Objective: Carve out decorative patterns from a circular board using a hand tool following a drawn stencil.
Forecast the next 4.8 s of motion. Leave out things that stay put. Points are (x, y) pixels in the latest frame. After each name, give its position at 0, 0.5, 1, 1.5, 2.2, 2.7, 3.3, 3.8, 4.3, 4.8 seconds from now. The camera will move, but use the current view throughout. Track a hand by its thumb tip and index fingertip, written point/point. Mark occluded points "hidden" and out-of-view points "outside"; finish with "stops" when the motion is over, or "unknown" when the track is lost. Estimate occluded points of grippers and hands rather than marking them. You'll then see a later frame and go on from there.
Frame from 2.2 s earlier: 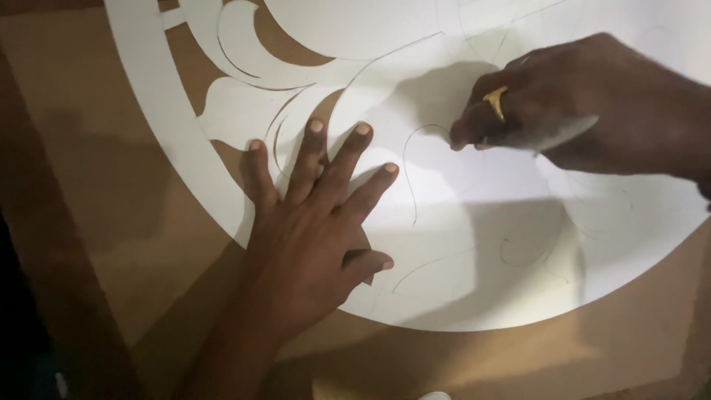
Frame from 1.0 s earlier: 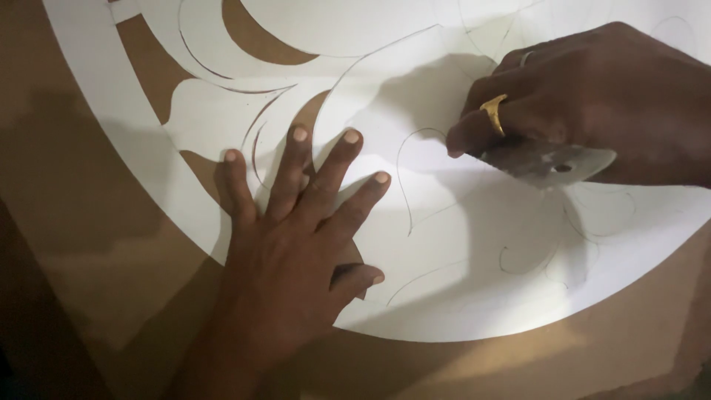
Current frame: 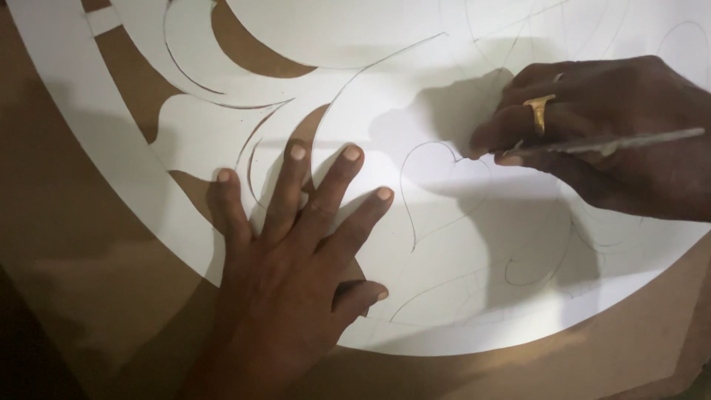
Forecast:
flat dark metal carving knife: (594, 144) (619, 128) (632, 132) (646, 140) (657, 168) (653, 191) outside outside outside (673, 142)
large round white stencil board: (417, 128) (417, 128) (417, 128) (417, 128) (417, 128) (417, 128) (417, 128) (483, 14) outside outside
left hand: (386, 297)/(382, 202) (384, 299)/(382, 201) (382, 301)/(382, 204) (383, 297)/(387, 200) (382, 299)/(383, 203) (386, 302)/(380, 206) (379, 312)/(370, 220) (383, 317)/(374, 215) (400, 295)/(383, 216) (415, 294)/(376, 196)
right hand: (499, 171)/(477, 145) (515, 167)/(499, 146) (532, 171)/(518, 157) (532, 180)/(532, 154) (541, 189)/(532, 178) (541, 202)/(524, 196) outside unknown

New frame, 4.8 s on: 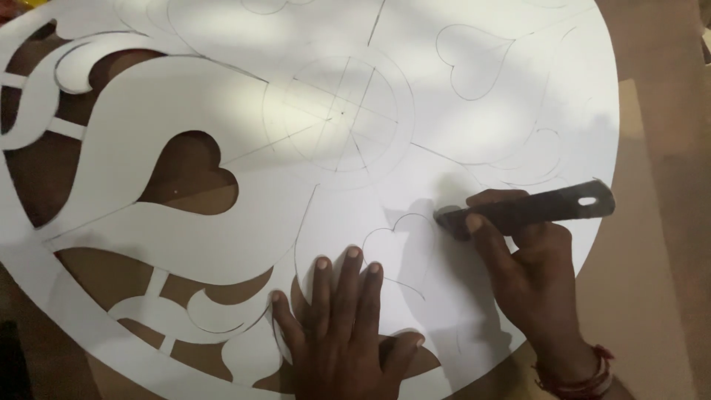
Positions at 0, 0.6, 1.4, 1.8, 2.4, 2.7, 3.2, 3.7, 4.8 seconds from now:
flat dark metal carving knife: (528, 210) (509, 203) (504, 207) (506, 212) (507, 222) (503, 230) (500, 237) (499, 249) (501, 260)
left hand: (415, 338)/(371, 274) (410, 332)/(367, 271) (409, 326)/(365, 268) (408, 326)/(364, 268) (410, 325)/(364, 266) (410, 326)/(362, 264) (410, 321)/(361, 261) (409, 315)/(363, 255) (412, 324)/(368, 260)
right hand: (471, 218)/(470, 206) (457, 220)/(456, 207) (451, 227)/(449, 220) (449, 233)/(451, 226) (448, 239)/(446, 239) (447, 245)/(448, 243) (442, 254)/(445, 250) (442, 263)/(442, 256) (448, 280)/(445, 270)

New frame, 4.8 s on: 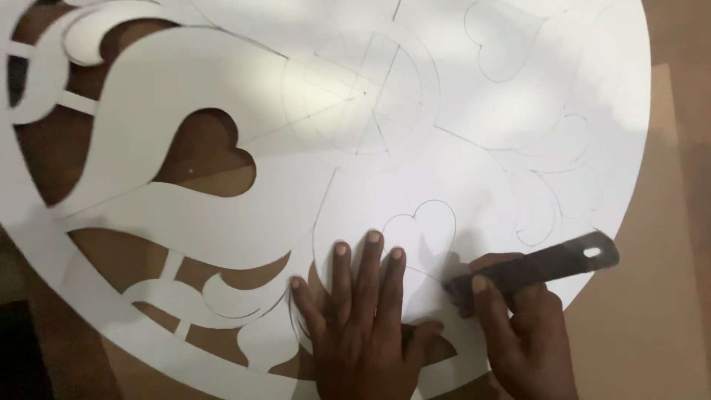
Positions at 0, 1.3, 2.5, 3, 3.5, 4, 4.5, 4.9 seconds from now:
flat dark metal carving knife: (535, 267) (543, 244) (523, 177) (571, 292) (605, 308) (625, 316) (623, 301) (688, 300)
white heart-shaped cutout piece: (423, 239) (431, 246) (444, 234) hidden hidden hidden hidden hidden
left hand: (436, 328)/(393, 259) (437, 332)/(383, 266) (401, 325)/(411, 210) (406, 296)/(397, 201) (387, 249)/(384, 186) (396, 280)/(395, 220) (424, 317)/(400, 258) (432, 328)/(402, 266)
right hand: (476, 284)/(472, 273) (501, 260)/(479, 248) (479, 223)/(479, 208) (550, 306)/(521, 306) (582, 303)/(543, 291) (597, 308)/(564, 287) (601, 282)/(566, 275) (637, 283)/(607, 273)

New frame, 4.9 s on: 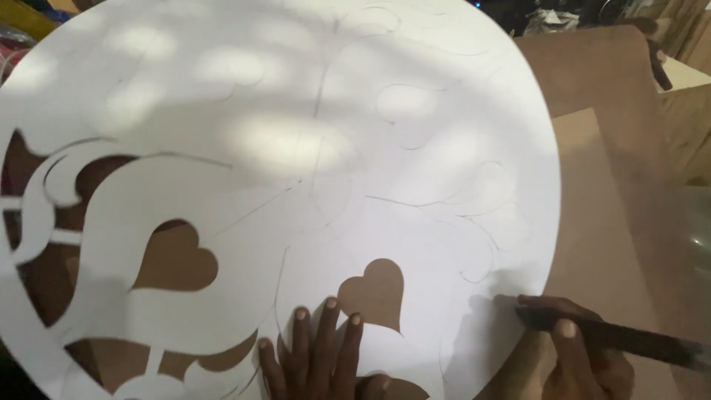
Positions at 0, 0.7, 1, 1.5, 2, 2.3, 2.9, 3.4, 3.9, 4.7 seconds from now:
flat dark metal carving knife: (617, 338) (617, 331) (598, 341) (519, 299) (470, 269) (469, 270) (462, 270) (432, 269) (444, 271) (454, 279)
large round white stencil board: (306, 187) (257, 226) (267, 224) (276, 268) stops
left hand: (380, 375)/(353, 316) (388, 349)/(369, 290) (347, 358)/(341, 301) (395, 377)/(367, 314) (384, 389)/(352, 334) stops
right hand: (571, 323)/(546, 315) (588, 316)/(579, 310) (558, 327)/(546, 315) (472, 303)/(472, 290) (418, 276)/(419, 264) (418, 279)/(417, 269) (414, 277)/(414, 266) (395, 283)/(394, 269) (401, 286)/(404, 271) (413, 301)/(413, 281)

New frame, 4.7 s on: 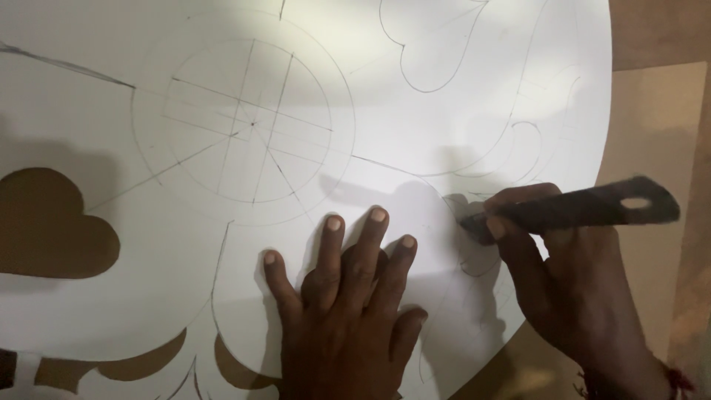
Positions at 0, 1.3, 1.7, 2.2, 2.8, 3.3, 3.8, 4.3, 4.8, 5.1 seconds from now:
flat dark metal carving knife: (572, 209) (592, 253) (586, 274) (577, 289) (568, 298) (579, 322) (552, 327) (535, 321) (573, 304) (615, 289)
left hand: (424, 315)/(403, 249) (428, 310)/(410, 243) (430, 312)/(410, 243) (428, 310)/(410, 241) (432, 306)/(412, 238) (425, 301)/(409, 237) (424, 307)/(412, 238) (426, 307)/(417, 238) (426, 308)/(413, 241) (431, 309)/(407, 243)
right hand: (493, 226)/(501, 202) (509, 255)/(509, 248) (505, 271)/(505, 262) (498, 286)/(497, 278) (492, 297)/(488, 287) (509, 307)/(509, 291) (484, 307)/(502, 286) (491, 305)/(480, 281) (520, 309)/(515, 290) (547, 288)/(547, 269)

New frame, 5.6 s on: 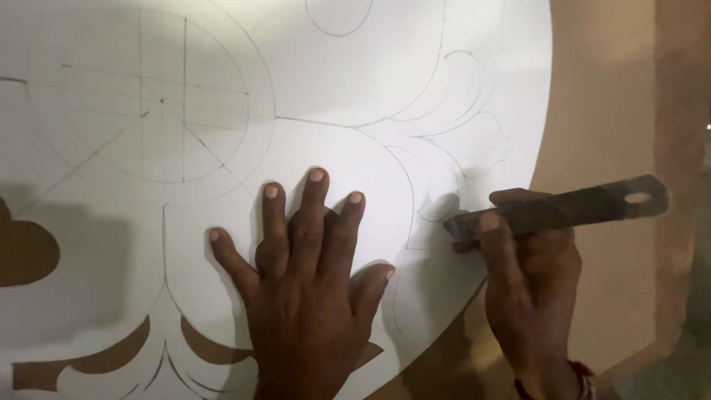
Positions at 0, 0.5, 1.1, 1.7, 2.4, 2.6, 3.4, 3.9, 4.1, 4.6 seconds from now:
flat dark metal carving knife: (561, 210) (560, 221) (561, 233) (561, 244) (541, 212) (536, 207) (505, 205) (507, 220) (515, 238) (548, 266)
left hand: (391, 265)/(354, 206) (392, 257)/(355, 202) (395, 257)/(356, 201) (397, 259)/(359, 200) (395, 273)/(365, 204) (396, 273)/(365, 204) (395, 254)/(359, 195) (403, 261)/(366, 197) stops
right hand: (491, 216)/(497, 202) (485, 224)/(492, 208) (485, 234)/(485, 224) (477, 247)/(478, 233) (465, 217)/(463, 203) (460, 215)/(458, 202) (443, 229)/(440, 210) (450, 238)/(442, 221) (451, 239)/(445, 220) (483, 251)/(466, 230)

